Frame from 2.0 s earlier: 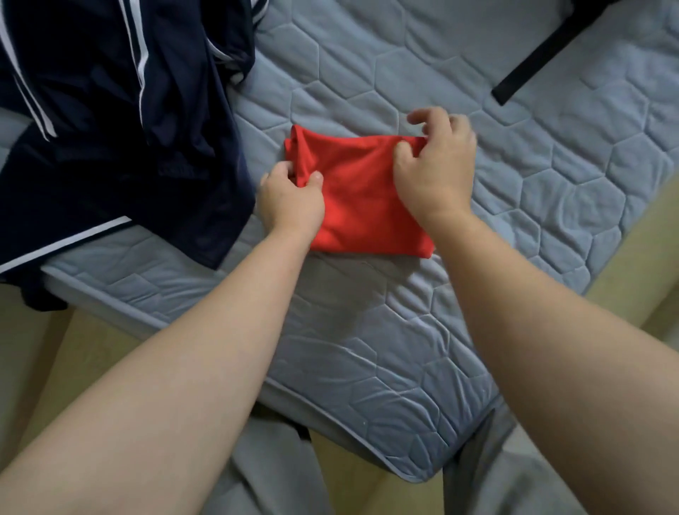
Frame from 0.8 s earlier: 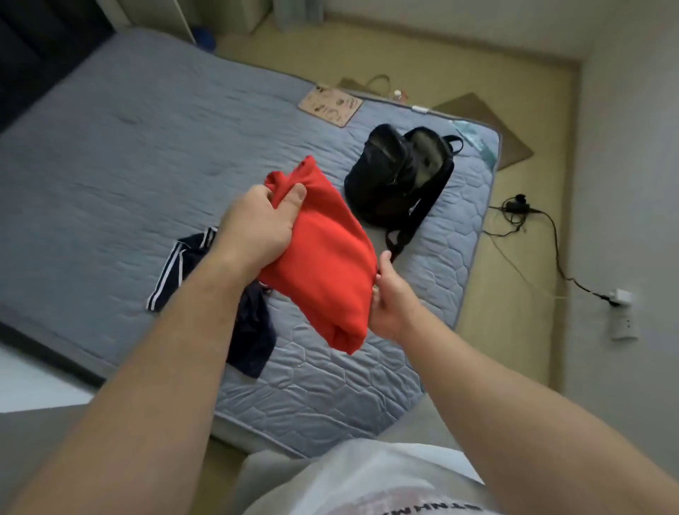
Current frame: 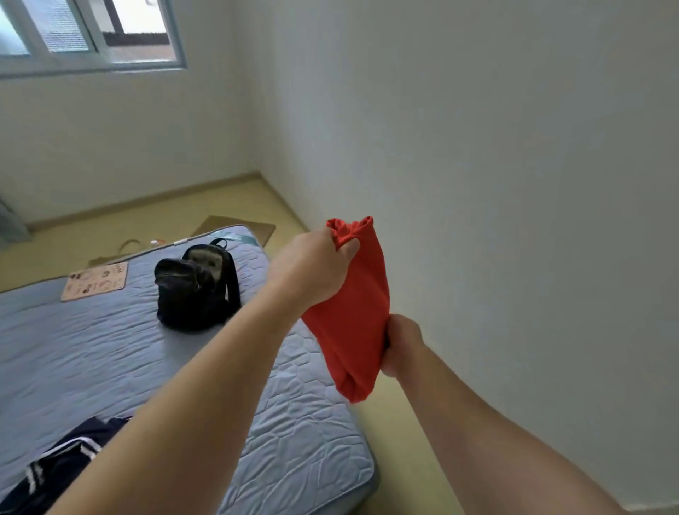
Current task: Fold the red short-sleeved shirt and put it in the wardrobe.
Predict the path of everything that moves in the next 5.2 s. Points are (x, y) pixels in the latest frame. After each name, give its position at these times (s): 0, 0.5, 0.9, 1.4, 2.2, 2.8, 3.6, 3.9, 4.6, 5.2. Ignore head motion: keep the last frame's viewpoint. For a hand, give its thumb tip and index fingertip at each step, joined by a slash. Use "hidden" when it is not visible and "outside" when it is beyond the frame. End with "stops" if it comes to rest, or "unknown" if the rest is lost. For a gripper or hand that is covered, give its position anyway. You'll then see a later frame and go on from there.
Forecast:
red short-sleeved shirt: (352, 308) (562, 385) outside hidden hidden hidden hidden hidden hidden hidden
left hand: (354, 236)/(333, 250) (657, 302)/(602, 313) outside unknown
right hand: (381, 330)/(367, 324) (617, 430)/(555, 411) outside unknown

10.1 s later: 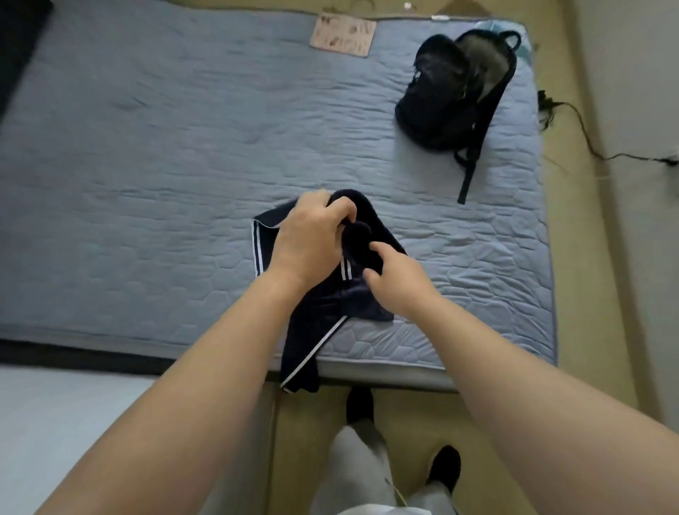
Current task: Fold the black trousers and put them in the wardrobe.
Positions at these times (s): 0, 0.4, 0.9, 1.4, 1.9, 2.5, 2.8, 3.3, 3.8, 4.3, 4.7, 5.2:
black trousers with white side stripes: (345, 250) (325, 190) (285, 175) (321, 25) outside outside outside outside outside outside outside outside
left hand: (336, 222)/(347, 217) outside unknown
right hand: (366, 267)/(374, 242) (425, 199)/(427, 102) unknown

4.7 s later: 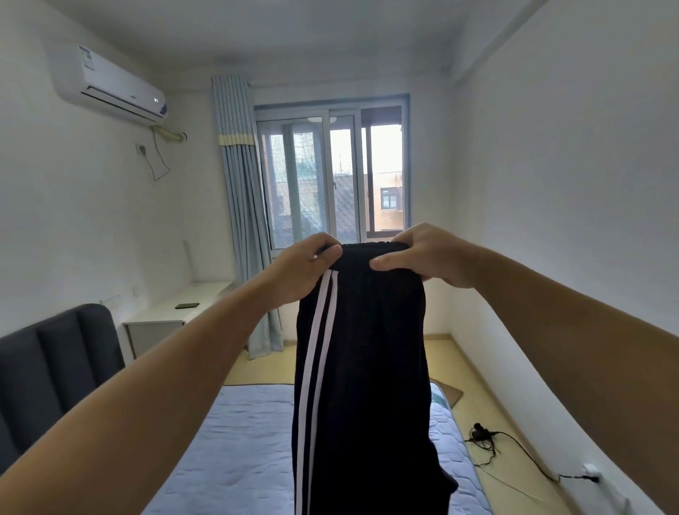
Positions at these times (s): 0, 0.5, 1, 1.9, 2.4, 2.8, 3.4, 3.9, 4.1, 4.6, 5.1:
black trousers with white side stripes: (366, 409) (415, 414) (429, 436) (452, 472) (468, 377) (452, 471) outside outside outside outside outside
left hand: (338, 246)/(342, 256) (374, 259)/(370, 252) (409, 315)/(408, 300) (434, 341)/(422, 338) (447, 304)/(440, 295) (415, 456)/(422, 427) outside outside outside outside outside
right hand: (369, 269)/(387, 271) (395, 263)/(407, 237) (436, 307)/(435, 303) (450, 339)/(454, 331) (471, 301)/(476, 291) (450, 446)/(454, 433) outside outside outside outside outside

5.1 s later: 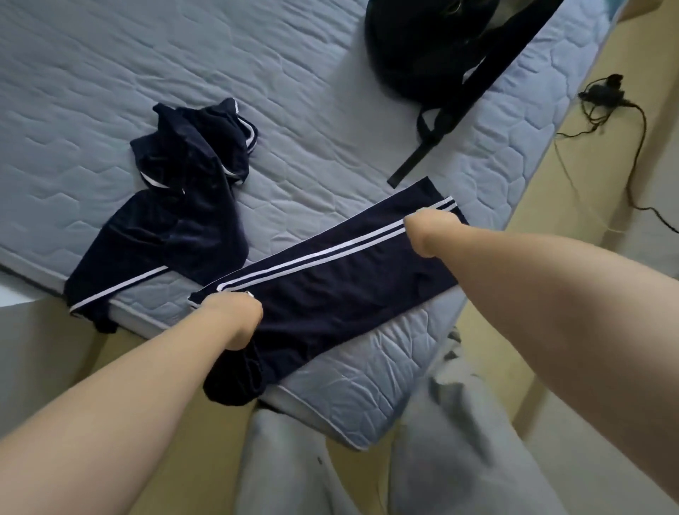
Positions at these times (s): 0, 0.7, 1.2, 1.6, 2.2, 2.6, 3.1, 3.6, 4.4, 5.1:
black trousers with white side stripes: (329, 292) (364, 267) (359, 272) (350, 262) (372, 268) (395, 257) (391, 256) (393, 250) (526, 167) (368, 349)
left hand: (233, 329)/(244, 328) (341, 273)/(350, 275) (354, 239)/(340, 239) (326, 224)/(320, 229) (397, 241)/(384, 248) (453, 168)/(438, 187) (428, 183)/(442, 181) (412, 201)/(422, 183) (436, 161)/outside (306, 289)/(316, 251)
right hand: (425, 235)/(418, 238) (392, 201)/(393, 198) (428, 202)/(420, 183) (429, 201)/(428, 179) (424, 188)/(434, 190) (431, 179)/(435, 200) (444, 177)/(428, 200) (439, 219)/(440, 208) outside (370, 267)/(370, 227)

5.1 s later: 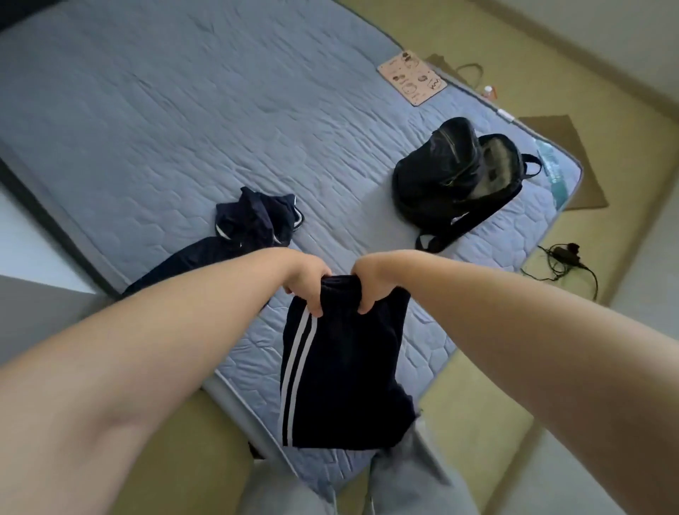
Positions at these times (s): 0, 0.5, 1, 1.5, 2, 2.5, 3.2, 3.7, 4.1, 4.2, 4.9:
black trousers with white side stripes: (345, 366) (339, 333) (342, 329) (331, 193) (328, 276) (336, 352) (336, 337) stops
left hand: (318, 318)/(329, 300) (319, 282)/(319, 270) (319, 277)/(320, 274) (308, 225)/(310, 199) (308, 348)/(316, 341) (315, 451)/(324, 440) (319, 320)/(309, 308) (321, 360)/(315, 361) (317, 388)/(318, 373) (318, 389)/(319, 372) (323, 374)/(316, 362)
right hand: (357, 315)/(363, 294) (349, 277)/(345, 268) (354, 269)/(355, 263) (355, 214)/(350, 201) (349, 347)/(344, 342) (354, 453)/(347, 436) (340, 313)/(330, 305) (347, 310)/(333, 307) (347, 313)/(332, 308) (347, 311)/(332, 308) (341, 311)/(331, 309)

